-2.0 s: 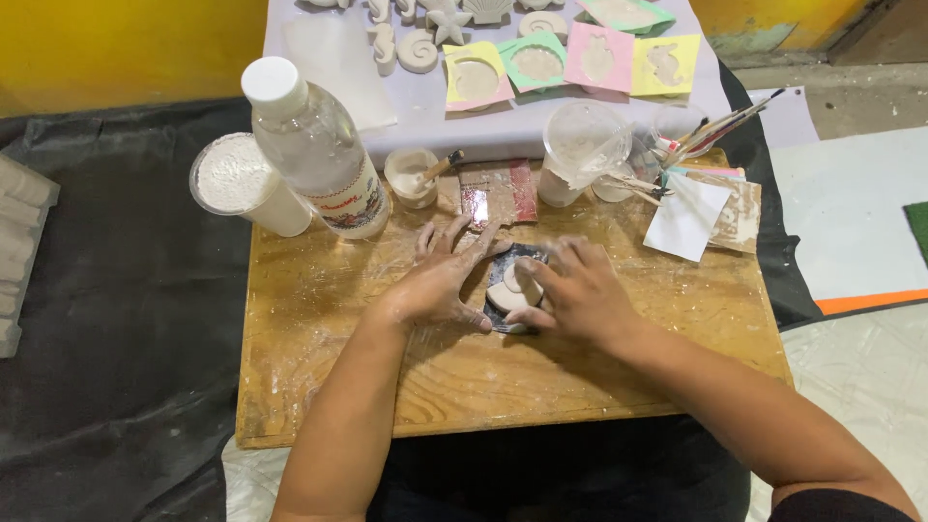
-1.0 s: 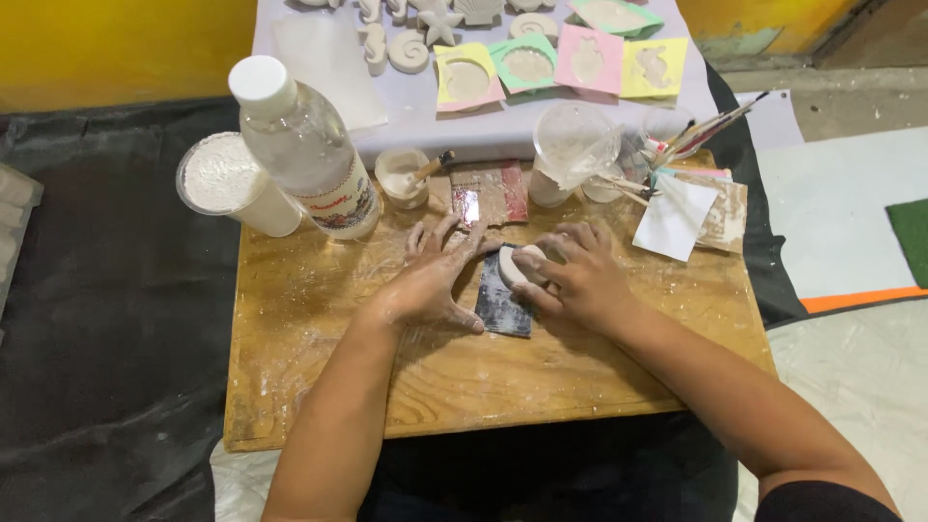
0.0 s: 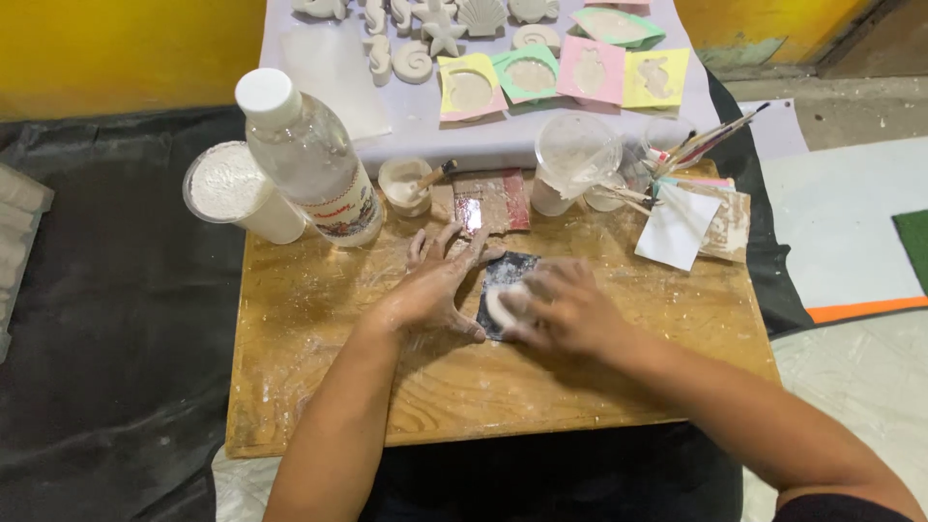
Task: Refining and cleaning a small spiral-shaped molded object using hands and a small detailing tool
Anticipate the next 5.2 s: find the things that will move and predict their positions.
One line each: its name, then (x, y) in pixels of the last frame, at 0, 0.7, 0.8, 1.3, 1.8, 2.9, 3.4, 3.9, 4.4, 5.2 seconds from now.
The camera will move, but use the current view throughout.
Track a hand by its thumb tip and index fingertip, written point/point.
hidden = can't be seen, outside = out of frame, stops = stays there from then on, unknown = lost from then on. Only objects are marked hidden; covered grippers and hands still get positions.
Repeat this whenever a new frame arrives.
white spiral shell plaster cast: (510, 303) (513, 297) (505, 318) (506, 320) (512, 294) (558, 259) (549, 264) (521, 299) stops
left hand: (483, 357)/(482, 229) (487, 354)/(485, 229) (484, 354)/(480, 230) (483, 355)/(480, 231) (485, 357)/(487, 230) (502, 328)/(505, 272) (499, 333)/(503, 270) (495, 338)/(500, 264) (495, 345)/(501, 260) (492, 336)/(492, 268)
right hand: (503, 332)/(505, 301) (505, 324)/(504, 295) (498, 343)/(497, 313) (497, 344)/(498, 317) (507, 316)/(504, 292) (579, 226)/(542, 253) (573, 234)/(528, 249) (506, 319)/(509, 275) (526, 335)/(520, 294) (520, 335)/(511, 288)

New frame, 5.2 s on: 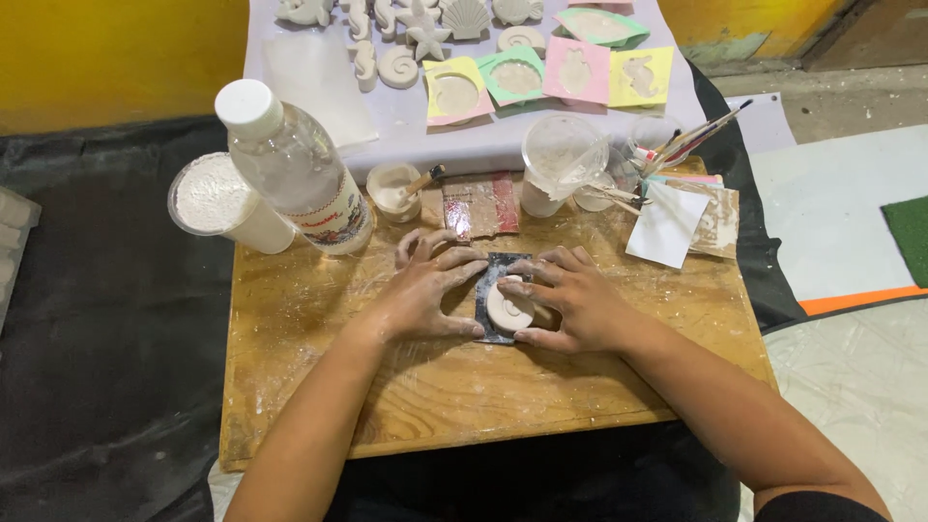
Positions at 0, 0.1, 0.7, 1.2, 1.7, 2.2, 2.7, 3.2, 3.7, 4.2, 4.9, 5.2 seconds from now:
white spiral shell plaster cast: (510, 303) (510, 301) (510, 307) (508, 309) (510, 290) (509, 288) (514, 286) (518, 284) (512, 289) (508, 301) (509, 299) (504, 314)
right hand: (513, 337)/(503, 290) (513, 336)/(504, 290) (513, 341)/(504, 293) (512, 342)/(504, 292) (510, 325)/(507, 279) (504, 327)/(504, 281) (514, 318)/(516, 273) (514, 312)/(517, 271) (514, 321)/(513, 275) (511, 332)/(513, 289) (508, 330)/(509, 292) (505, 348)/(493, 303)

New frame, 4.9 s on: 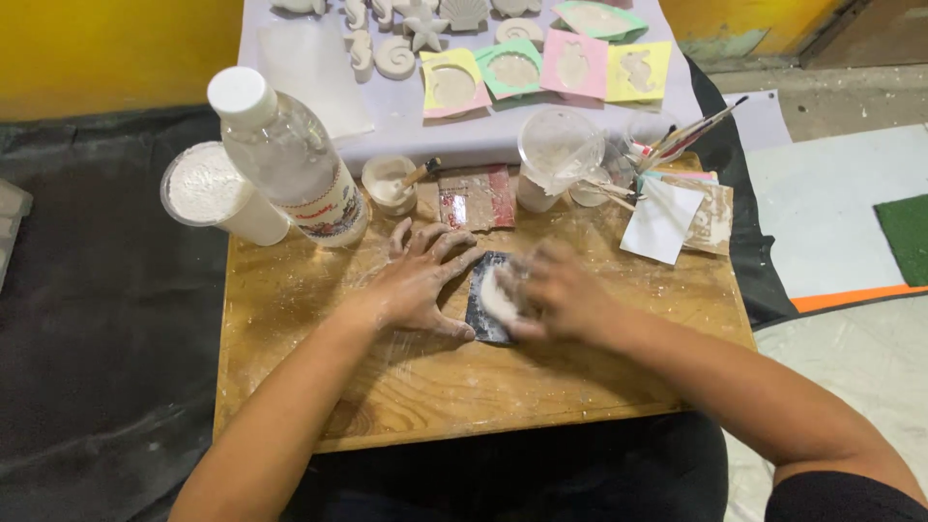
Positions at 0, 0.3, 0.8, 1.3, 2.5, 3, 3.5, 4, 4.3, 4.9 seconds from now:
white spiral shell plaster cast: (503, 293) (498, 308) (495, 296) (490, 293) (497, 304) (498, 307) (501, 304) (507, 285) (504, 298) (500, 317)
right hand: (502, 325)/(504, 287) (498, 341)/(487, 297) (492, 327)/(491, 288) (488, 326)/(484, 284) (503, 333)/(497, 288) (498, 341)/(491, 296) (503, 335)/(496, 292) (500, 325)/(510, 282) (504, 333)/(501, 285) (491, 354)/(498, 312)

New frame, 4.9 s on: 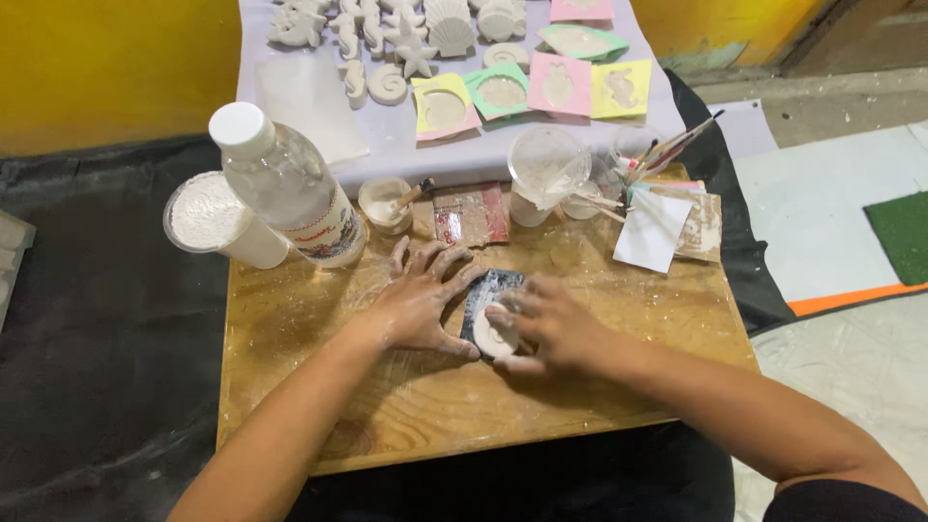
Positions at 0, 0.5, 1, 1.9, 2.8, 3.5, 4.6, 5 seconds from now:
white spiral shell plaster cast: (497, 329) (496, 320) (510, 287) (496, 319) (497, 324) (522, 271) (496, 244) (496, 252)
left hand: (475, 362)/(478, 272) (474, 359)/(478, 271) (477, 360)/(480, 270) (478, 357)/(483, 268) (476, 360)/(477, 272) (474, 362)/(478, 273) (489, 258)/(482, 241) (484, 251)/(482, 242)
right hand: (490, 366)/(496, 324) (496, 359)/(495, 312) (501, 316)/(506, 274) (496, 349)/(490, 307) (500, 354)/(493, 312) (513, 297)/(520, 259) (531, 222)/(494, 235) (493, 269)/(496, 229)

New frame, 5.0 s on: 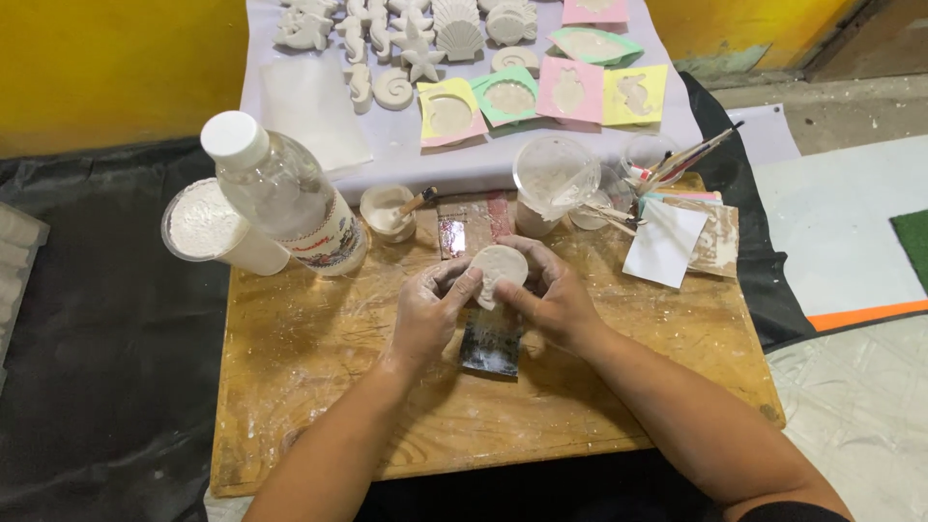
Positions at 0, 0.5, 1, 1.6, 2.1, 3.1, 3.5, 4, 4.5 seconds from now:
white spiral shell plaster cast: (499, 271) (505, 280) (509, 281) (508, 288) (495, 281) (482, 270) (490, 271) (490, 294) (482, 298)
left hand: (485, 272)/(484, 261) (494, 279)/(504, 276) (489, 283)/(496, 273) (504, 294)/(499, 275) (484, 276)/(488, 266) (462, 267)/(469, 244) (479, 284)/(476, 249) (479, 287)/(491, 259) (475, 275)/(494, 257)
right hand: (496, 288)/(500, 246) (485, 305)/(497, 248) (491, 294)/(499, 254) (527, 252)/(510, 271) (498, 278)/(496, 270) (495, 286)/(500, 244) (506, 284)/(516, 260) (498, 296)/(504, 296) (498, 285)/(506, 287)

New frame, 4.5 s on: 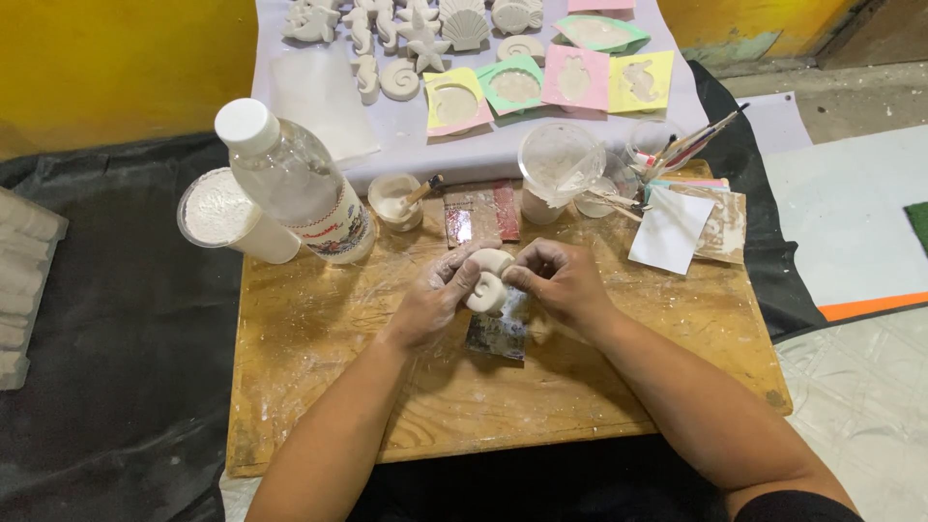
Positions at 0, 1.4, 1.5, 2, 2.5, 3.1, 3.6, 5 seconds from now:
white spiral shell plaster cast: (487, 281) (468, 258) (464, 259) (467, 261) (478, 261) (479, 265) (483, 271) (465, 274)
left hand: (479, 258)/(498, 241) (448, 249)/(463, 232) (446, 242)/(455, 223) (444, 239)/(458, 215) (465, 264)/(469, 234) (491, 273)/(484, 249) (498, 282)/(488, 260) (438, 244)/(488, 238)
right hand: (503, 269)/(511, 271) (491, 294)/(496, 245) (481, 311)/(498, 300) (490, 302)/(492, 266) (497, 293)/(503, 261) (496, 296)/(504, 238) (500, 280)/(500, 264) (458, 338)/(447, 261)

